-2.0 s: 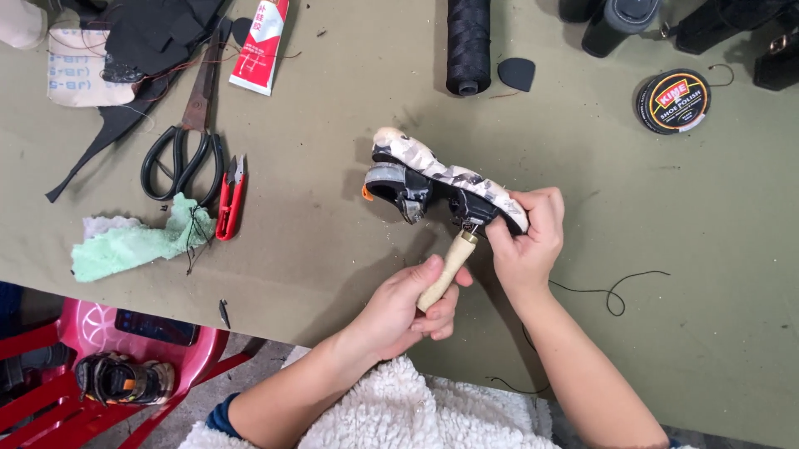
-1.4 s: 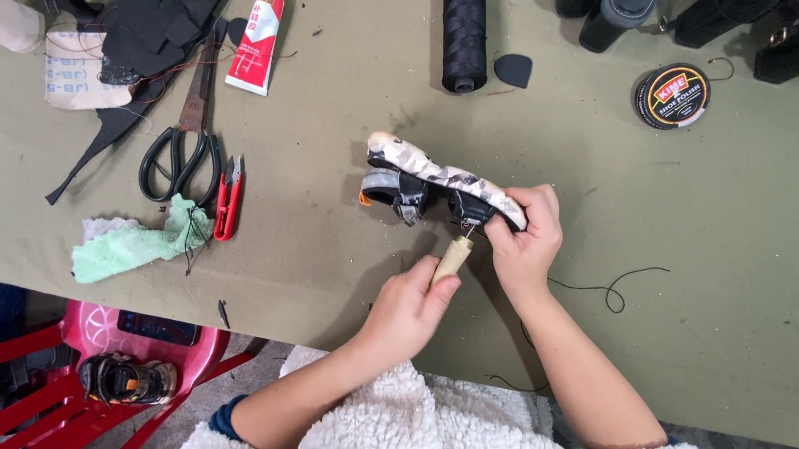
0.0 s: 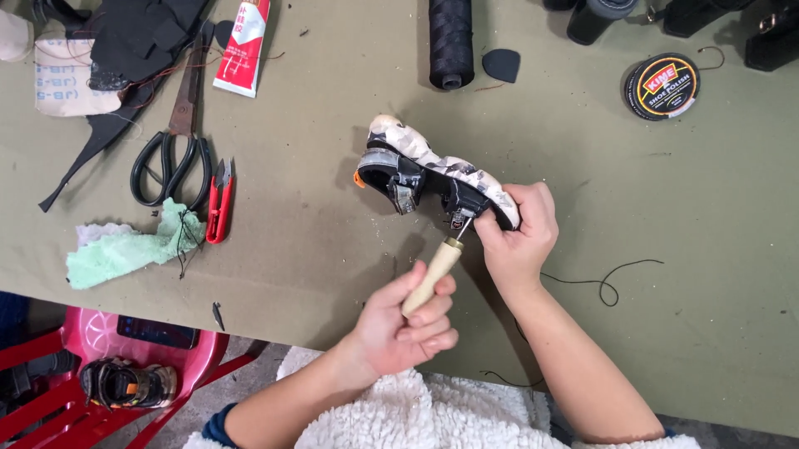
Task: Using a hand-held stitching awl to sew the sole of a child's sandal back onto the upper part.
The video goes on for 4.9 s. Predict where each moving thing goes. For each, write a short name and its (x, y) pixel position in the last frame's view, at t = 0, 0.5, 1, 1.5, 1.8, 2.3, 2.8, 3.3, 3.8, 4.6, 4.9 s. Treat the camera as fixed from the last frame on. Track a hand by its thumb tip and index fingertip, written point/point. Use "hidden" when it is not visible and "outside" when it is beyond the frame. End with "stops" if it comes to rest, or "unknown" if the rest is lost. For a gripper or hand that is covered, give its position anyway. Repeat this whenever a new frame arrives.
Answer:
child's black sandal with camouflage sole: (436, 177) (436, 177) (435, 178) (442, 174) (465, 160) (464, 159) (455, 163) stops
wooden-handled stitching awl: (441, 263) (441, 265) (442, 267) (443, 272) (443, 280) (428, 272) (400, 271) (402, 262) (405, 260) (414, 258) (414, 257)
left hand: (424, 263)/(441, 293) (423, 265)/(438, 298) (431, 282)/(439, 307) (431, 293)/(436, 315) (432, 299)/(435, 323) (423, 292)/(400, 313) (393, 294)/(367, 311) (396, 282)/(373, 302) (399, 278)/(386, 302) (401, 275)/(416, 294) (402, 273)/(414, 290)
right hand: (492, 206)/(497, 203) (490, 204)/(498, 205) (490, 207)/(494, 201) (501, 197)/(504, 183) (520, 190)/(523, 182) (502, 204)/(531, 157) (496, 202)/(509, 164) (500, 200)/(512, 164) (504, 201)/(512, 165) (498, 202)/(511, 164) (498, 203)/(511, 165)

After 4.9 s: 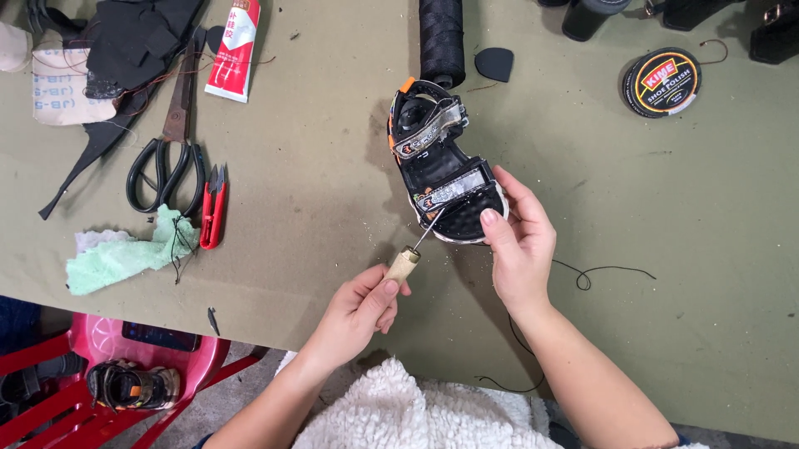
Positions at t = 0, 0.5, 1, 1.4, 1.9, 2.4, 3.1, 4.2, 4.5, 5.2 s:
child's black sandal with camouflage sole: (443, 162) (444, 161) (444, 161) (446, 162) (396, 195) (413, 227) (407, 222) (401, 227) (401, 227) (386, 210)
wooden-handled stitching awl: (403, 263) (402, 265) (406, 273) (116, 321) (255, 184) (398, 176) (392, 183) (388, 191) (388, 186) (289, 229)
length of black stitching thread: (571, 267) (571, 267) (573, 267) (366, 233) (363, 253) (451, 232) (502, 225) hidden hidden (560, 189)
left hand: (391, 280)/(403, 297) (393, 284)/(403, 297) (398, 290)/(403, 296) (114, 339)/(142, 290) (290, 200)/(283, 181) (393, 187)/(398, 175) (402, 191)/(382, 186) (394, 195)/(371, 196) (395, 191)/(374, 191) (313, 229)/(311, 199)
right hand: (485, 209)/(500, 169) (489, 208)/(499, 171) (487, 211)/(499, 171) (489, 209)/(501, 169) (434, 255)/(447, 195) (456, 237)/(447, 223) (551, 211)/(565, 174) unknown

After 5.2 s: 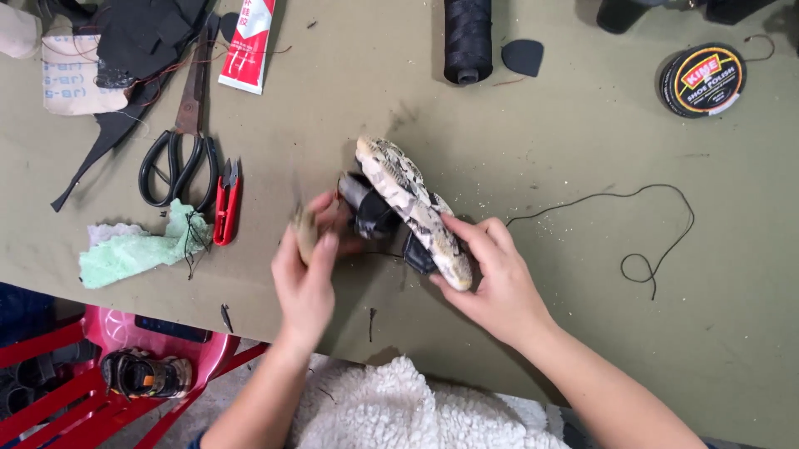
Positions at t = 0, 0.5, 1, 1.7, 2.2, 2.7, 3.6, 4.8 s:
child's black sandal with camouflage sole: (406, 212) (409, 208) (406, 205) (407, 204) (411, 201) (405, 207) (403, 209) (504, 194)
wooden-handled stitching awl: (306, 232) (360, 253) (383, 252) (373, 269) (369, 265) (362, 244) (333, 240) (408, 200)
length of black stitching thread: (593, 196) (592, 196) (581, 194) (575, 198) (572, 203) (573, 202) (534, 274) (490, 298)
left hand: (331, 232)/(328, 200) (376, 265)/(381, 244) (403, 274)/(404, 274) (387, 290)/(366, 295) (385, 288)/(375, 291) (383, 271)/(380, 269) (361, 250)/(354, 211) (446, 216)/(450, 181)
right hand: (435, 283)/(443, 218) (430, 293)/(478, 274) (433, 301)/(485, 276) (436, 290)/(494, 276) (484, 246)/(495, 291) (496, 273)/(496, 292) (391, 359)/(396, 365) (538, 245)/(531, 187)

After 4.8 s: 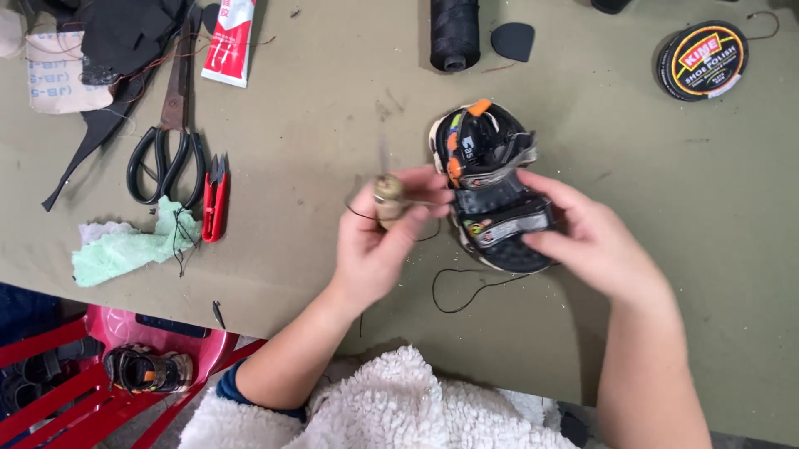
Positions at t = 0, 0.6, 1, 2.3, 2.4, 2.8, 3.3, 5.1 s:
child's black sandal with camouflage sole: (492, 187) (477, 173) (474, 175) (406, 151) (406, 153) (410, 152) (401, 154) (400, 170)
wooden-handled stitching awl: (388, 196) (443, 210) (430, 198) (347, 227) (330, 243) (289, 239) (284, 234) (251, 220)
length of black stitching thread: (474, 294) (484, 288) (484, 287) (581, 176) (589, 179) (538, 171) (532, 175) (549, 250)
left hand: (428, 212)/(431, 175) (457, 224)/(463, 191) (452, 218)/(454, 190) (369, 239)/(369, 223) (355, 251)/(355, 232) (317, 255)/(320, 234) (311, 253)/(316, 233) (271, 231)/(283, 215)
right hand: (528, 239)/(520, 179) (520, 213)/(505, 170) (546, 203)/(502, 171) (453, 211)/(468, 196) (453, 210)/(469, 183) (427, 186)/(425, 166) (404, 191)/(414, 195) (791, 363)/outside

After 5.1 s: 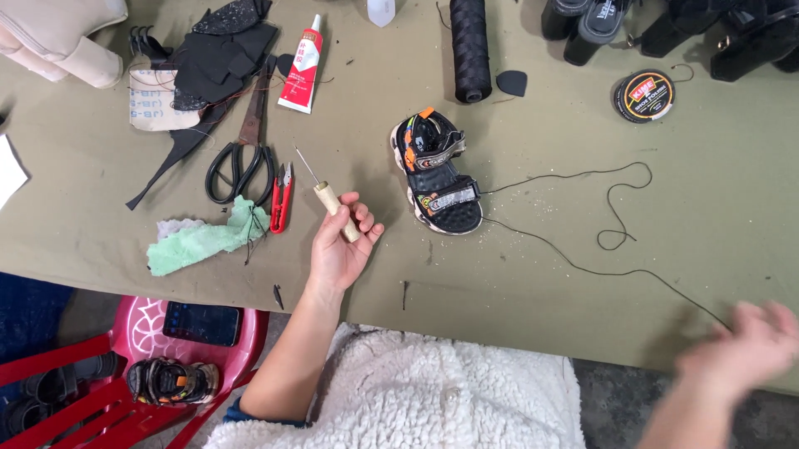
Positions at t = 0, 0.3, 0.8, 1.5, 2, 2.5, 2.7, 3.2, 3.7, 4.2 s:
wooden-handled stitching awl: (330, 200) (332, 199) (341, 198) (395, 203) (437, 208) (442, 205) (449, 199) (471, 194) (477, 199) (477, 208)
length of black stitching thread: (549, 243) (599, 269) (575, 222) (577, 204) (578, 201) stops
left hand: (345, 208)/(354, 196) (348, 206)/(359, 195) (358, 206)/(366, 190) (393, 181)/(383, 168) (471, 182)/(469, 171) (484, 174)/(485, 164) (490, 167)/(492, 158) (504, 165)/(508, 154) (507, 168)/(504, 160) (510, 164)/(506, 166)
right hand: (745, 311)/(751, 309) (526, 240)/(527, 230) (485, 205)/(488, 212) (497, 205)/(498, 203) (503, 198)/(503, 196) (504, 197)/(505, 196) (503, 198)/(503, 198) (499, 200)/(499, 200) (499, 199)/(499, 200) (494, 202)/(496, 211)

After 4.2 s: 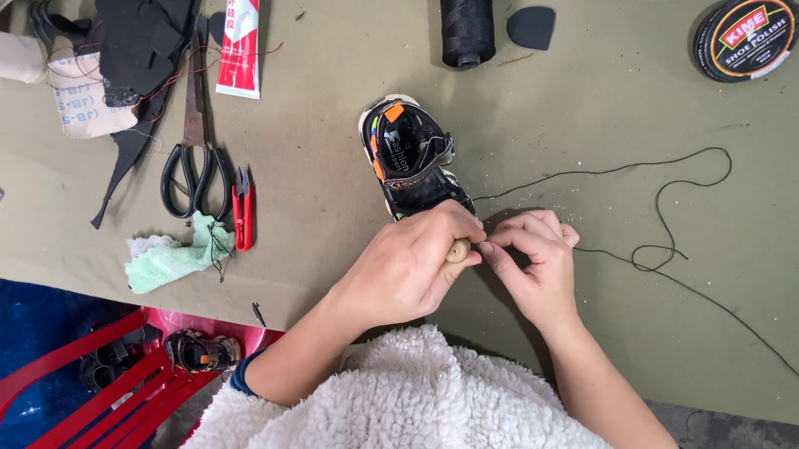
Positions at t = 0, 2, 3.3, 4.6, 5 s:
child's black sandal with camouflage sole: (416, 171) (416, 171) (403, 195) (411, 188) (410, 189)
wooden-handled stitching awl: (457, 251) (457, 230) (374, 260) (370, 243) (374, 243)
length of black stitching thread: (597, 251) (586, 246) (572, 258) stops
left hand: (478, 250)/(475, 245) (542, 355)/(566, 306) (367, 276)/(363, 254) (357, 261)/(343, 235) (365, 262)/(349, 237)
right hand: (481, 241)/(484, 251) (480, 227)/(475, 229) (453, 251)/(454, 203) stops

